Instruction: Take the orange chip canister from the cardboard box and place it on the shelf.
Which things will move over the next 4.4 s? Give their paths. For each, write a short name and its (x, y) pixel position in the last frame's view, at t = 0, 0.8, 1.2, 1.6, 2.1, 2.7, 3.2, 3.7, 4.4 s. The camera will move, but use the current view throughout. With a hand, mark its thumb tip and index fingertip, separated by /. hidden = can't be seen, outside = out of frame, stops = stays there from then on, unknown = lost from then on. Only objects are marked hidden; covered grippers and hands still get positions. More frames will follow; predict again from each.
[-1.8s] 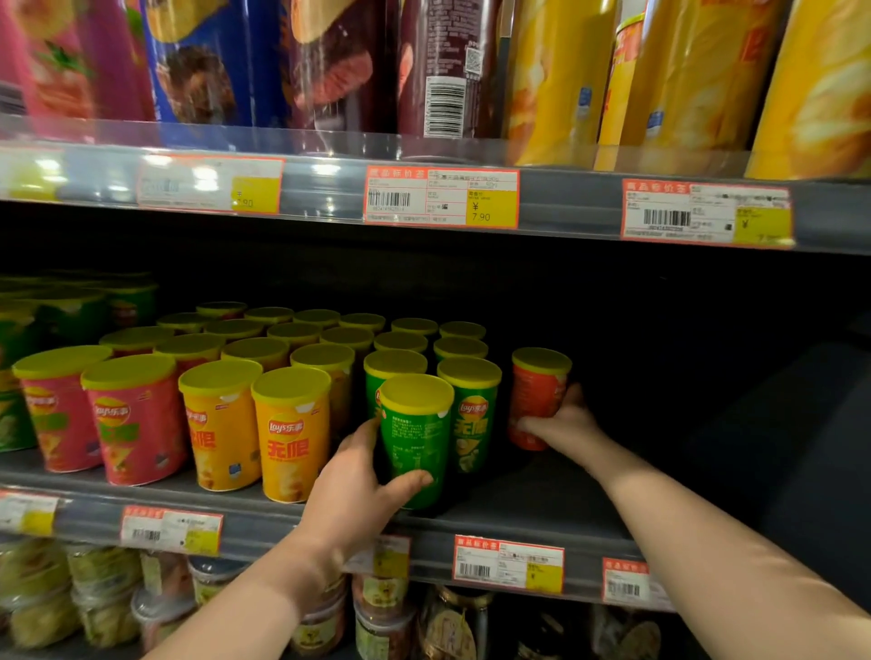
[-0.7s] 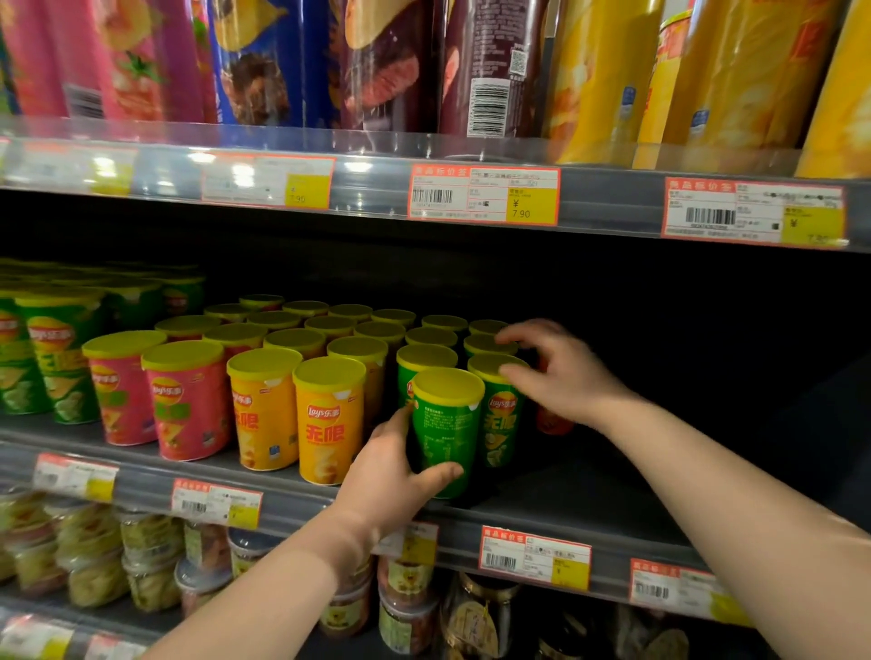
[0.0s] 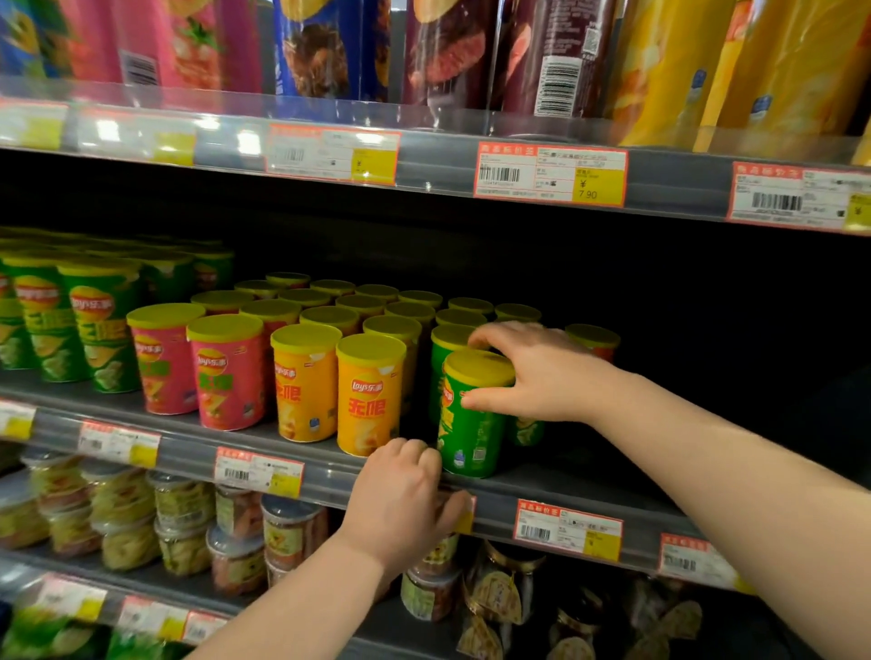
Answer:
left hand: (467, 488)/(431, 493) (457, 499)/(428, 501) (445, 532)/(432, 483) (443, 598)/(448, 513) outside outside unknown
right hand: (462, 393)/(462, 336) (480, 398)/(470, 341) (499, 441)/(499, 376) (485, 592)/(475, 518) outside outside outside outside outside

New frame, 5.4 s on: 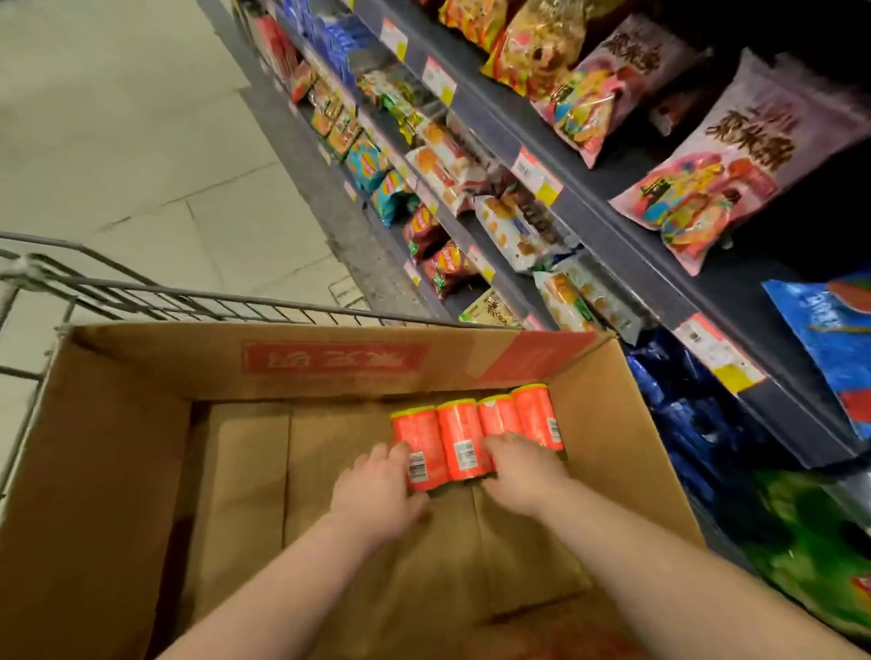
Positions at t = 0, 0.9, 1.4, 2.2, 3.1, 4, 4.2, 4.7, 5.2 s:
orange chip canister: (419, 448) (413, 465) (464, 464) outside hidden hidden hidden hidden hidden
orange chip canister: (463, 438) (455, 462) (525, 473) outside hidden hidden hidden hidden hidden
left hand: (427, 485)/(405, 445) (432, 460)/(400, 449) (491, 466)/(458, 439) outside unknown
right hand: (483, 478)/(480, 441) (439, 465)/(471, 442) (508, 474)/(538, 446) outside unknown

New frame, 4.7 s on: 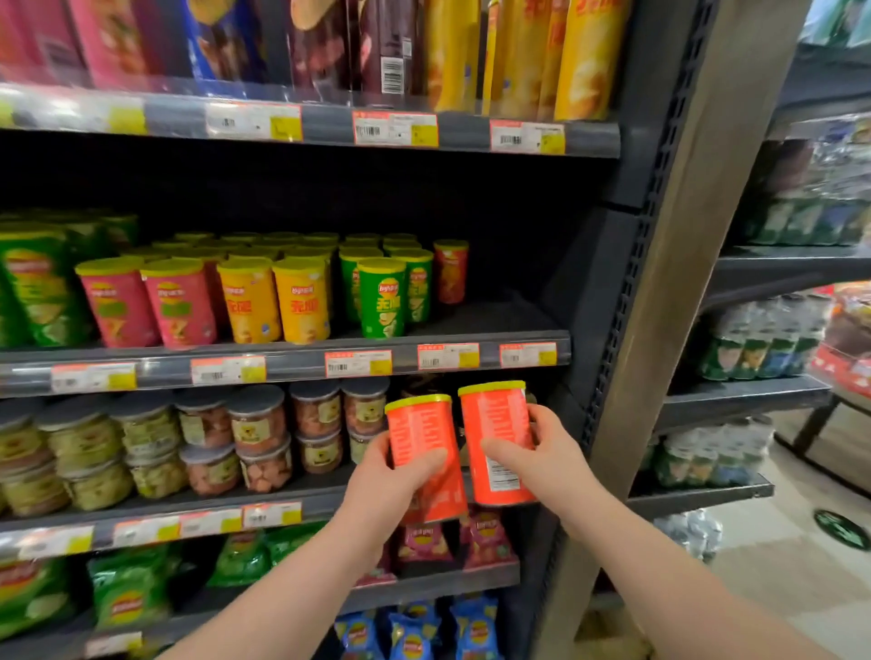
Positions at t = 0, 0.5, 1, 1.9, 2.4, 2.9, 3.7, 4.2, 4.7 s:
orange chip canister: (426, 457) (413, 352) (418, 322) (433, 309) (432, 310) (452, 292) (462, 282) stops
orange chip canister: (498, 442) (480, 324) (492, 288) (488, 276) (486, 271) (492, 263) stops
left hand: (445, 442)/(415, 425) (429, 345)/(414, 330) (438, 321)/(417, 307) (446, 312)/(424, 303) (448, 310)/(422, 301) (478, 290)/(452, 275) (450, 350)/(446, 350) (452, 366)/(448, 354) (452, 341)/(451, 321)
right hand: (482, 437)/(509, 404) (466, 319)/(497, 299) (475, 289)/(501, 274) (473, 297)/(502, 271) (477, 290)/(500, 269) (452, 281)/(437, 278) (452, 297)/(470, 271) (451, 304)/(467, 277) (452, 301)/(480, 271)

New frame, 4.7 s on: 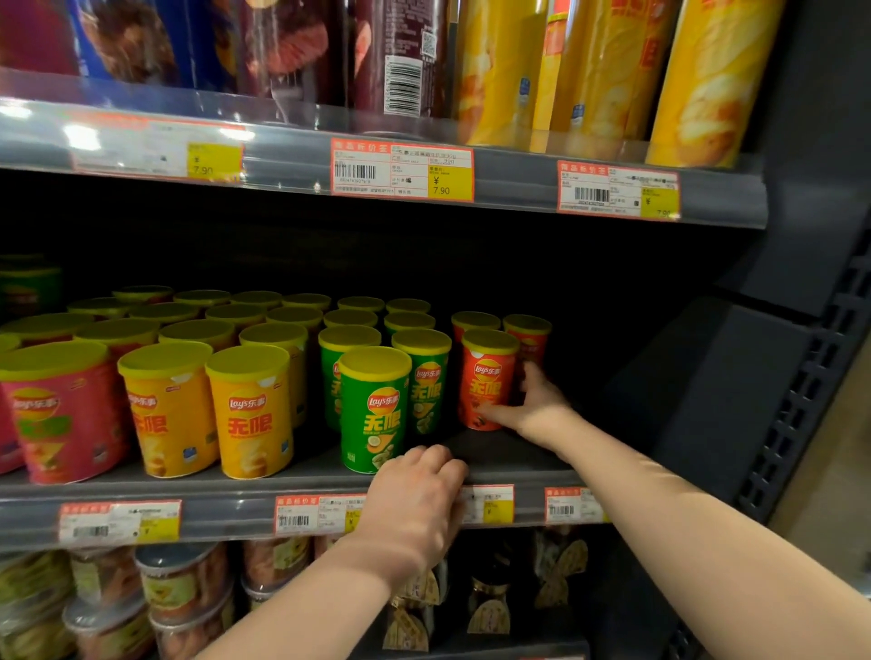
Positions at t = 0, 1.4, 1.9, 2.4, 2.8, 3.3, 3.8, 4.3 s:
left hand: (475, 485)/(473, 447) outside outside unknown
right hand: (476, 408)/(516, 361) outside outside unknown

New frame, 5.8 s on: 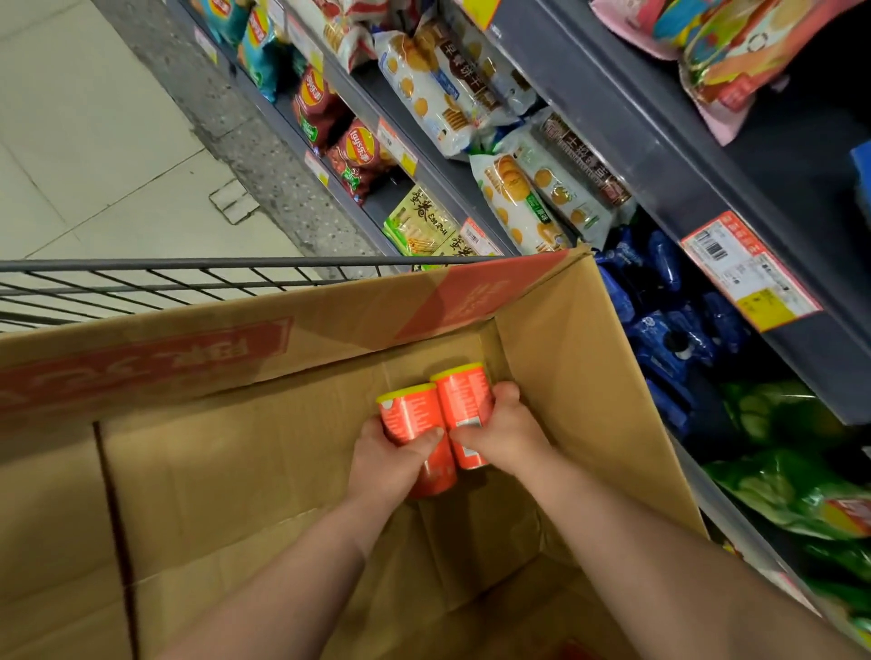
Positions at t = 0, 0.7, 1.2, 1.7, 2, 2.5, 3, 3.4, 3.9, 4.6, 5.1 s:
orange chip canister: (418, 438) (633, 575) outside hidden hidden hidden hidden hidden hidden hidden hidden
orange chip canister: (467, 414) (752, 573) hidden hidden hidden hidden hidden hidden hidden hidden hidden
left hand: (436, 427)/(405, 419) (720, 616)/(606, 512) outside unknown
right hand: (453, 434)/(489, 398) (690, 591)/(724, 508) outside unknown

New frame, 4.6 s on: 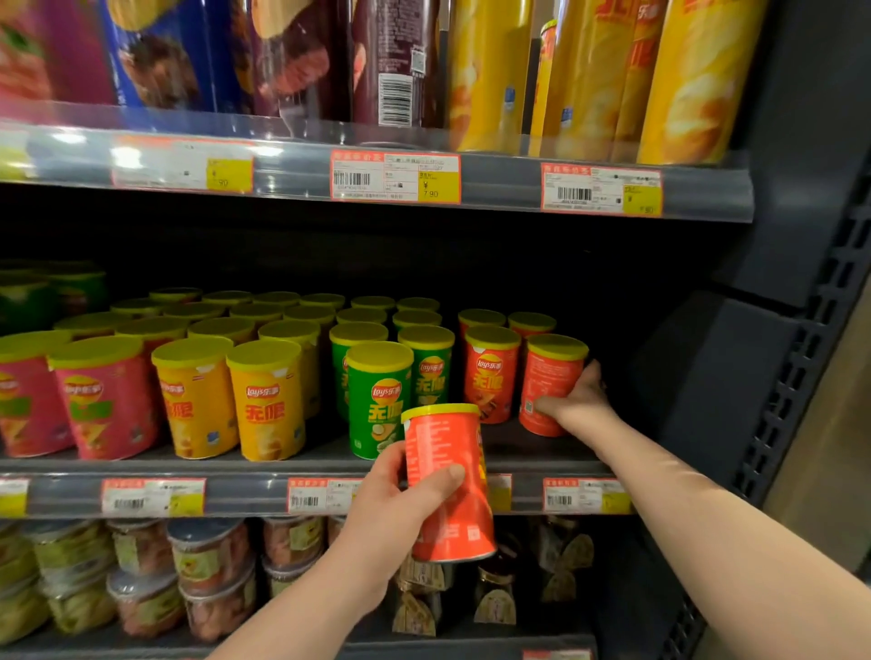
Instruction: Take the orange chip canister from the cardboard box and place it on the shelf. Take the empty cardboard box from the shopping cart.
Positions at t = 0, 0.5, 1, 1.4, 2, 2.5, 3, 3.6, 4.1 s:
orange chip canister: (448, 482) (438, 460) (434, 460) (469, 425) (535, 402) (533, 400) (537, 403) (537, 403) hidden
orange chip canister: (551, 385) (550, 381) (549, 377) (555, 352) (555, 352) (555, 352) (555, 352) (555, 352) hidden
left hand: (460, 461)/(434, 444) (459, 457)/(438, 420) (452, 458)/(434, 427) (485, 419)/(475, 394) (483, 489)/(486, 436) (479, 489)/(485, 429) (483, 505)/(480, 432) outside/(211, 658) outside
right hand: (530, 403)/(585, 362) (534, 402)/(582, 364) (536, 401)/(569, 366) (501, 396)/(502, 379) (508, 427)/(552, 386) (512, 439)/(547, 395) (528, 443)/(575, 386) (282, 658)/(296, 598) outside

